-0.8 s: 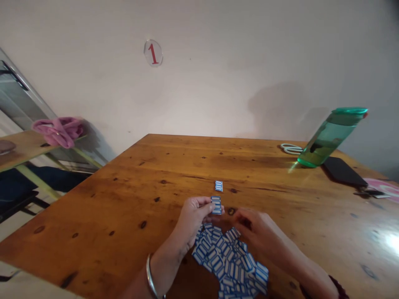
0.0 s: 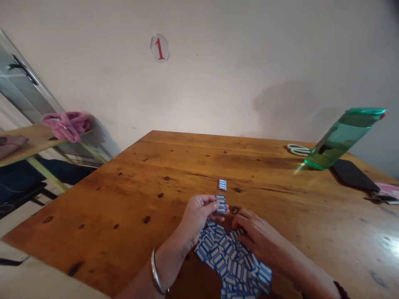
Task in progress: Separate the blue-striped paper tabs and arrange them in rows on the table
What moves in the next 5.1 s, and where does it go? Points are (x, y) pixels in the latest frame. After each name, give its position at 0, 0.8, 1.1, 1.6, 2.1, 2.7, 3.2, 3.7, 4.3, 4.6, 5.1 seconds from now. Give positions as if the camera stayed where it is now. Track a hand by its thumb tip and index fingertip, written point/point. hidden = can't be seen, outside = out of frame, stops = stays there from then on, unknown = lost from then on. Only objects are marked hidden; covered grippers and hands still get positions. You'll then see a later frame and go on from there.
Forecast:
stack of blue-striped paper tabs: (221, 204) (220, 204) (221, 206) (227, 208) (233, 212) (234, 212) (215, 196) (216, 197) (226, 210) (234, 216) (234, 217)
blue-striped paper tab: hidden (237, 223) (239, 211) (238, 211) hidden hidden hidden hidden hidden hidden hidden
left hand: (225, 202)/(227, 206) (226, 203)/(227, 207) (226, 204)/(228, 207) (231, 207)/(233, 209) (237, 213)/(241, 211) (239, 214)/(242, 215) (218, 195)/(218, 196) (219, 195)/(219, 198) (233, 208)/(233, 212) (243, 216)/(242, 222) (242, 216)/(243, 221)
right hand: (240, 235)/(235, 234) (237, 224)/(238, 227) (237, 213)/(239, 223) (241, 209)/(244, 216) (236, 209)/(242, 217) (235, 210)/(241, 220) (233, 244)/(220, 234) (234, 239)/(230, 240) (235, 216)/(238, 225) (237, 215)/(243, 224) (237, 213)/(244, 222)

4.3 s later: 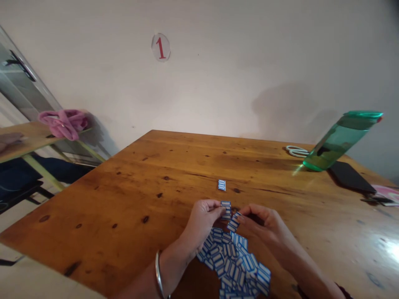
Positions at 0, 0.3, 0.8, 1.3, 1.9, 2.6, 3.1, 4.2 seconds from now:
stack of blue-striped paper tabs: (226, 210) (233, 216) (233, 217) (234, 219) (218, 202) stops
left hand: (233, 209)/(232, 213) (242, 217)/(241, 222) (242, 216)/(242, 222) (243, 219)/(245, 224) (222, 200)/(222, 204) stops
right hand: (235, 216)/(238, 226) (236, 216)/(242, 224) (237, 214)/(244, 223) (235, 215)/(242, 224) (244, 271)/(224, 260) (239, 257)/(235, 260) (233, 239)/(235, 243) (243, 240)/(239, 243)

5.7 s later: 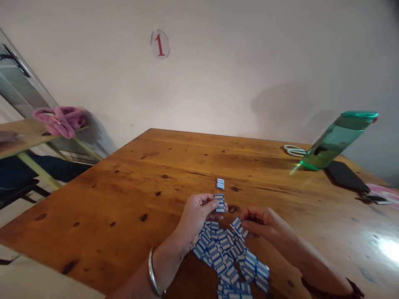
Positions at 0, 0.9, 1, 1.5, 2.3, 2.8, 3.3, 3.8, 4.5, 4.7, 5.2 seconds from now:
stack of blue-striped paper tabs: (219, 203) (219, 203) (219, 203) (219, 203) (223, 208) (232, 212) (230, 211) (233, 217) (230, 212) (229, 209) (232, 208)
left hand: (223, 201)/(224, 205) (222, 200)/(223, 205) (222, 200)/(223, 205) (224, 200)/(223, 206) (230, 206)/(229, 209) (239, 214)/(240, 219) (239, 212)/(237, 217) (243, 215)/(240, 221) (235, 211)/(236, 212) (230, 211)/(233, 213) (212, 206)/(220, 206)
right hand: (239, 224)/(240, 228) (261, 263)/(254, 260) (262, 268)/(251, 258) (259, 265)/(245, 255) (241, 225)/(240, 233) (240, 218)/(244, 228) (239, 212)/(243, 222) (237, 211)/(244, 221) (235, 209)/(235, 215) (230, 213)/(230, 214) (236, 208)/(236, 213)

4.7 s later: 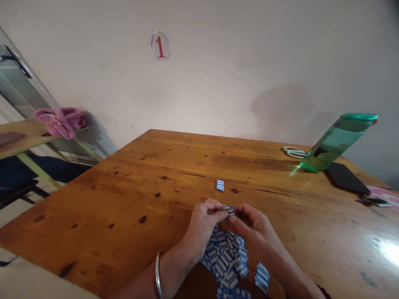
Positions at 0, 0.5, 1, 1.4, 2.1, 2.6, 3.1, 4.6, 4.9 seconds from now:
stack of blue-striped paper tabs: (229, 211) (232, 210) (227, 216) (226, 218) (227, 217) (227, 215) (227, 214) (227, 221) (232, 215)
left hand: (230, 214)/(232, 215) (211, 208)/(220, 208) (211, 216)/(219, 215) (215, 219)/(225, 217) (215, 220)/(220, 201) (219, 232)/(216, 203) (219, 231)/(217, 204) (221, 219)/(225, 224) (218, 213)/(222, 213)
right hand: (229, 215)/(229, 217) (235, 211)/(236, 216) (234, 217)/(232, 221) (235, 218)/(231, 221) (234, 218)/(230, 220) (234, 216)/(231, 219) (233, 216)/(231, 219) (233, 219)/(233, 226) (236, 211)/(238, 217)

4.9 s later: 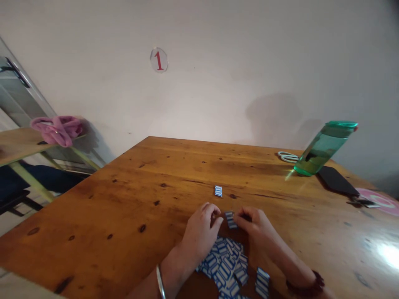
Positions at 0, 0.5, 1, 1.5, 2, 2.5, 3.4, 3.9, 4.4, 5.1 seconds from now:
stack of blue-striped paper tabs: (231, 220) (231, 191) stops
stack of blue-striped paper tabs: hidden hidden hidden hidden hidden hidden (223, 218) (205, 202) (208, 203) (216, 215)
left hand: (217, 219)/(222, 218) (212, 213)/(217, 215) (213, 213)/(218, 217) (213, 212)/(219, 217) (225, 243)/(221, 231) (223, 245)/(220, 237) (228, 218)/(222, 218) (210, 200)/(205, 199) (207, 198)/(210, 199) (225, 213)/(221, 213)
right hand: (234, 216)/(237, 223) (231, 183)/(231, 181) unknown

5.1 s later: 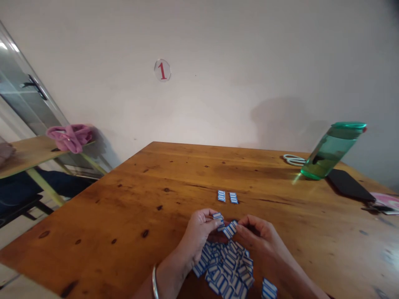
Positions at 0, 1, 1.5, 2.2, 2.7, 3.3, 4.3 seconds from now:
stack of blue-striped paper tabs: (219, 221) (230, 231) (231, 235) (230, 234) (230, 234) (223, 221) (217, 214)
left hand: (228, 219)/(224, 219) (232, 230)/(223, 225) (235, 233)/(225, 229) (232, 233)/(227, 231) (232, 232)/(227, 230) (227, 221)/(224, 221) (221, 212)/(216, 213)
right hand: (234, 225)/(237, 235) (234, 223)/(238, 236) (233, 224)/(239, 240) (234, 222)/(239, 240) (233, 226)/(238, 241) (236, 228)/(234, 234) (238, 248)/(228, 245)

